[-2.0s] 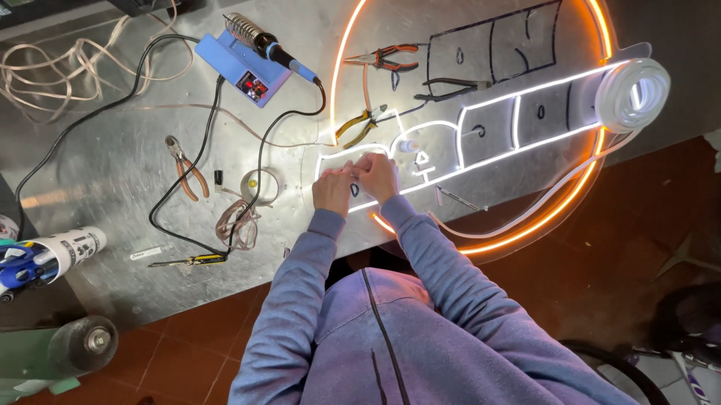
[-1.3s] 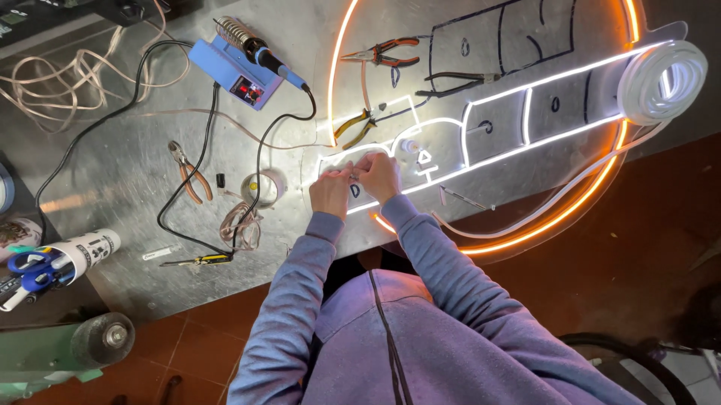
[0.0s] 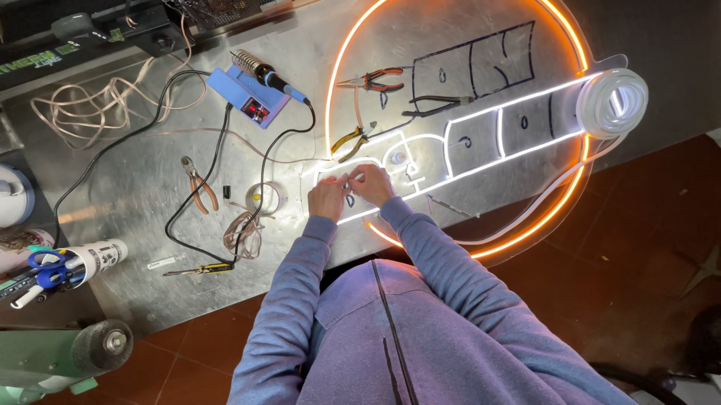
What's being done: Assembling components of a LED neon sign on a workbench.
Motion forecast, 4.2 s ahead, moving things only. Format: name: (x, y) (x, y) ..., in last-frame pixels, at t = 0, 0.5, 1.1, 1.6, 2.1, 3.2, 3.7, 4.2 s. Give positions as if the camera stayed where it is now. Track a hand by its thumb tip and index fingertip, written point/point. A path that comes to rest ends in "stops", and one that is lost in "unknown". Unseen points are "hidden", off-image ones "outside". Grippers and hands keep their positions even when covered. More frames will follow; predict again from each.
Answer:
orange-handled side cutters: (197, 183) (197, 183) (197, 183) (197, 183) (193, 190) (373, 187) (361, 186) (360, 183)
left hand: (350, 190)/(349, 176) (346, 185)/(347, 174) (335, 183)/(339, 184) (335, 190)/(339, 186) (336, 193)/(339, 189) (339, 190)/(342, 179) (344, 189)/(344, 175) (345, 189)/(343, 176)
right hand: (351, 184)/(350, 179) (349, 181)/(348, 178) (336, 177)/(338, 173) (202, 211)/(195, 210) (154, 193)/(153, 193) (365, 198)/(370, 183) (369, 189)/(366, 177) (376, 190)/(370, 183)

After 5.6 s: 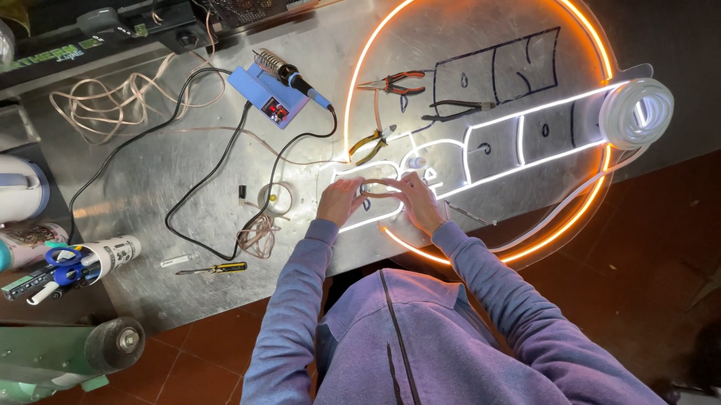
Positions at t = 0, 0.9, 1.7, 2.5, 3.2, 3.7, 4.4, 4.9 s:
orange-handled side cutters: (379, 188) (379, 189) (377, 190) (377, 190) (352, 220) (265, 271) (269, 256) (269, 256)
small white LED strip piece: (360, 187) (360, 187) (358, 188) (358, 189) (292, 260) (239, 297) hidden hidden
metal craft knife: (469, 214) (469, 214) (469, 214) (469, 214) (469, 214) (469, 214) (450, 217) (436, 213)
left hand: (366, 198)/(364, 181) (367, 201)/(363, 178) (361, 202)/(361, 183) (362, 202)/(361, 182) (302, 263)/(284, 251) (252, 300)/(235, 287) (278, 271)/(280, 259) (427, 233)/(431, 231)
right hand: (395, 192)/(388, 181) (394, 192)/(388, 182) (389, 193)/(381, 181) (384, 203)/(383, 182) (353, 239)/(356, 220) (276, 278)/(270, 266) (438, 231)/(441, 226) (449, 213)/(450, 209)

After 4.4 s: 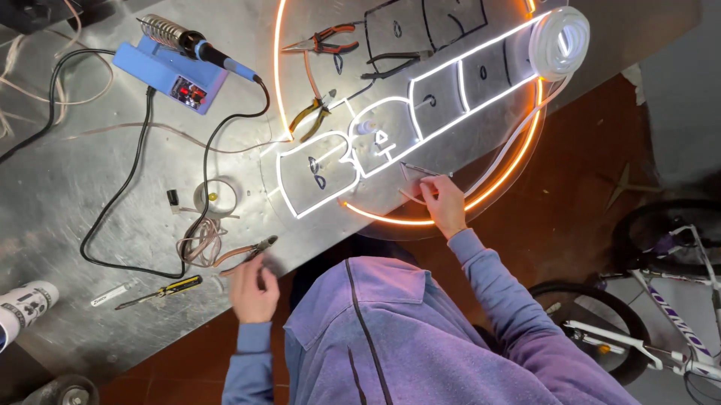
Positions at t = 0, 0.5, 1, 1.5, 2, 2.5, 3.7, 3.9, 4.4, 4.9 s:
metal craft knife: (421, 170) (407, 169) (413, 179) (404, 187) (398, 188) (395, 190) hidden hidden hidden hidden
left hand: (265, 268)/(263, 256) (411, 192)/(415, 190) (413, 183)/(409, 179) (398, 178)/(397, 174) (401, 176)/(397, 173) (400, 177)/(398, 174) (395, 179)/(393, 177) (394, 180)/(393, 178) (395, 180)/(394, 179) (400, 183)/(397, 180)
right hand: (421, 188)/(422, 183) (427, 167)/(427, 163) (436, 172)/(430, 167) (427, 182)/(423, 173) (416, 185)/(410, 174) (412, 190)/(407, 178) (404, 194)/(397, 182) (403, 195)/(396, 181) (402, 193)/(396, 181) (406, 195)/(401, 188)

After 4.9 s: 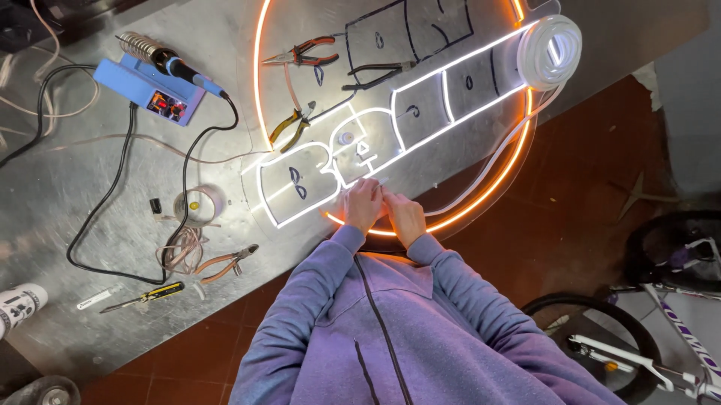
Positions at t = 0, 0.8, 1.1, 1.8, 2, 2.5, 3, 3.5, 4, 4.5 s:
small white LED strip piece: hidden hidden (412, 192) (392, 205) (388, 221) (373, 256) (349, 235) (358, 235) (376, 233) (371, 238)
metal craft knife: hidden (418, 185) (424, 179) (413, 196) (422, 212) (433, 240) (435, 229) (404, 235) (412, 226) (416, 241)
left hand: (381, 189)/(378, 186) (395, 188)/(392, 183) (420, 194)/(413, 200) (394, 210)/(397, 213) (388, 223)/(399, 217) (378, 257)/(385, 251) (342, 231)/(361, 225) (357, 237)/(372, 218) (350, 232)/(358, 239) (312, 222)/(361, 235)
right hand: (386, 201)/(381, 194) (427, 193)/(417, 188) (417, 191)/(412, 192) (413, 204)/(404, 200) (405, 222)/(401, 221) (396, 251)/(399, 253) (410, 224)/(395, 241) (363, 248)/(365, 238) (375, 238)/(376, 239) (372, 243)/(373, 234)

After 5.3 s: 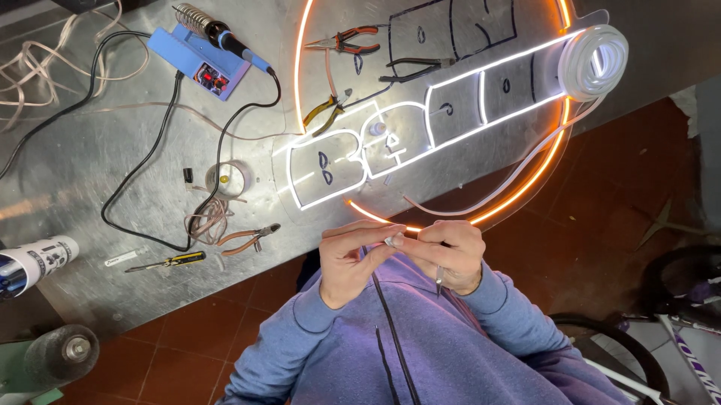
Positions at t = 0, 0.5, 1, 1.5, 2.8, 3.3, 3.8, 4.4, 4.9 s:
small white LED strip piece: (391, 240) (374, 223) (387, 212) (387, 212) (393, 222) (393, 227) (398, 227) (404, 225) (409, 225)
metal craft knife: (439, 273) (433, 218) (401, 217) (402, 216) (405, 225) (408, 229) (413, 229) stops
left hand: (400, 246)/(400, 234) (379, 223)/(382, 225) (389, 214)/(392, 209) (392, 212)/(393, 208) (396, 224)/(395, 236) (400, 229)/(401, 232) (402, 227)/(407, 225) (405, 224)/(409, 223) (412, 221)/(413, 219)
right hand: (401, 239)/(398, 245) (402, 224)/(409, 213) (405, 219)/(400, 221) (404, 218)/(405, 224) (410, 225)/(410, 236) (411, 230)/(415, 241) (414, 229)/(420, 241) stops

